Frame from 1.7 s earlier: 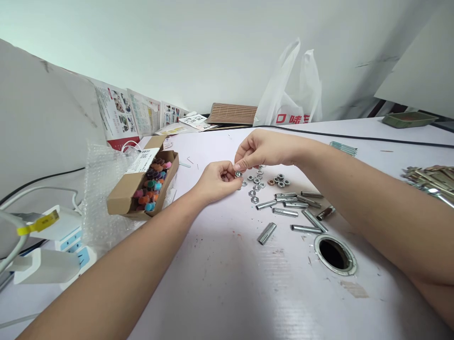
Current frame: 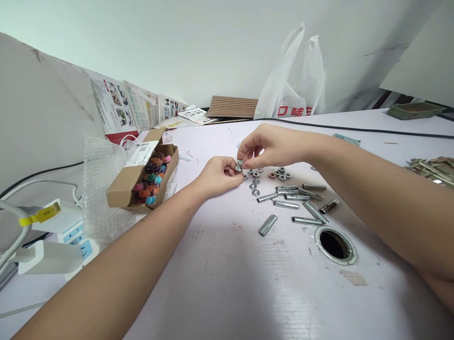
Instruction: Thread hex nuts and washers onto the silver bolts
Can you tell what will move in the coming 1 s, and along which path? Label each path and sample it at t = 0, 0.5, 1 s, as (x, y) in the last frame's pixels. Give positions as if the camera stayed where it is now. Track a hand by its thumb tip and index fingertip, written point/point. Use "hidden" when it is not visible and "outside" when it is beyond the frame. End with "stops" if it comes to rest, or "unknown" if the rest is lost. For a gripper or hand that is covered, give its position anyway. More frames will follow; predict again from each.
right hand: (248, 169)/(242, 168) (240, 171)/(242, 168) (238, 171)/(247, 166)

